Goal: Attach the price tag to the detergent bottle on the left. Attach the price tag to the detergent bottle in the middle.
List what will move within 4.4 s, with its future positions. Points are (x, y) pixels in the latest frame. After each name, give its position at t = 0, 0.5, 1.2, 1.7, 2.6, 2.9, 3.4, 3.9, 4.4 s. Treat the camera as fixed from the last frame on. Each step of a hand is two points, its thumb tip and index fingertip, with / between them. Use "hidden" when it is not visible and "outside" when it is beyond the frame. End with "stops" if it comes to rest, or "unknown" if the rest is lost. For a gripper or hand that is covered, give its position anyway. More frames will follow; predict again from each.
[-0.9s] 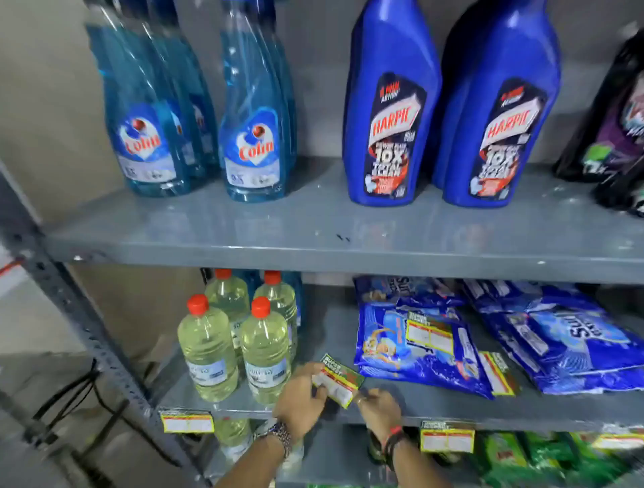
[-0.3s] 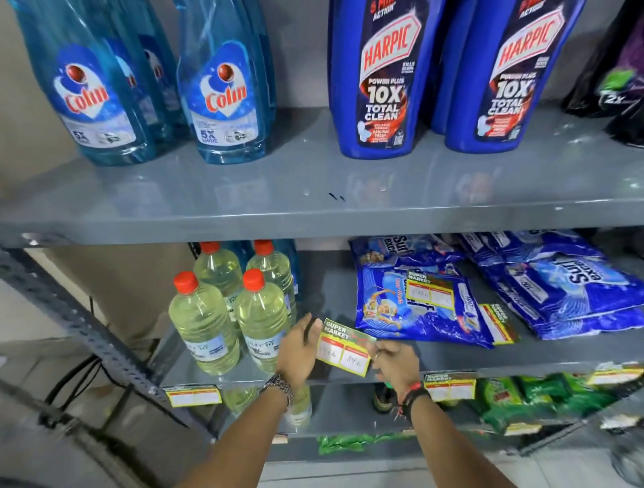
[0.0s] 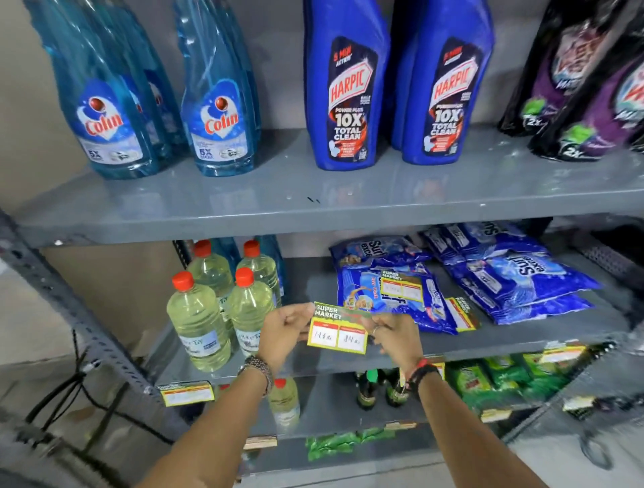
yellow and green price tag: (338, 329) (270, 295) (181, 248) (183, 247) (171, 246) stops
yellow and green price tag: (401, 287) (401, 287) (401, 287) (401, 287) (401, 287) (401, 287) (400, 284) (411, 286) (424, 279)
left hand: (312, 310)/(317, 308) (231, 278)/(230, 277) (130, 224)/(126, 228) (153, 217)/(154, 210) (292, 276)/(285, 264) (385, 285)/(383, 280) (381, 274)/(386, 280) (387, 272)/(390, 269) (396, 269)/(394, 266)
right hand: (361, 318)/(364, 331) (293, 285)/(288, 281) (197, 218)/(202, 227) (159, 221)/(195, 202) (391, 274)/(386, 272) (446, 288)/(439, 283) (423, 273)/(421, 280) (428, 276)/(428, 275) (450, 267)/(450, 261)

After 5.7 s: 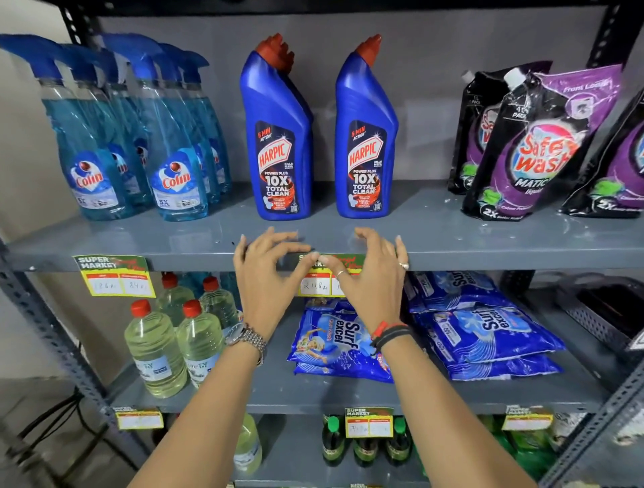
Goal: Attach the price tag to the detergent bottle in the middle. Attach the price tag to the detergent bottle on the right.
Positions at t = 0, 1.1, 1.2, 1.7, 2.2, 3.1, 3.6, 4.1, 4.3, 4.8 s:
yellow and green price tag: (420, 364) (420, 364) (420, 364) (420, 364) (418, 366) (455, 318) (585, 279) (589, 272) (587, 269) (574, 269)
left hand: (317, 253)/(310, 247) (351, 352)/(350, 339) (364, 356)/(362, 345) (382, 357)/(381, 348) (384, 348)/(383, 339) (443, 295)/(443, 289) (585, 262)/(581, 258) (594, 255)/(586, 255) (602, 254)/(581, 249) (599, 245)/(590, 235)
right hand: (322, 254)/(354, 235) (450, 380)/(456, 381) (442, 375)/(446, 386) (436, 373)/(463, 389) (437, 372)/(447, 373) (492, 302)/(494, 288) (634, 258)/outside (640, 252)/outside (635, 250)/outside (607, 246)/(610, 232)

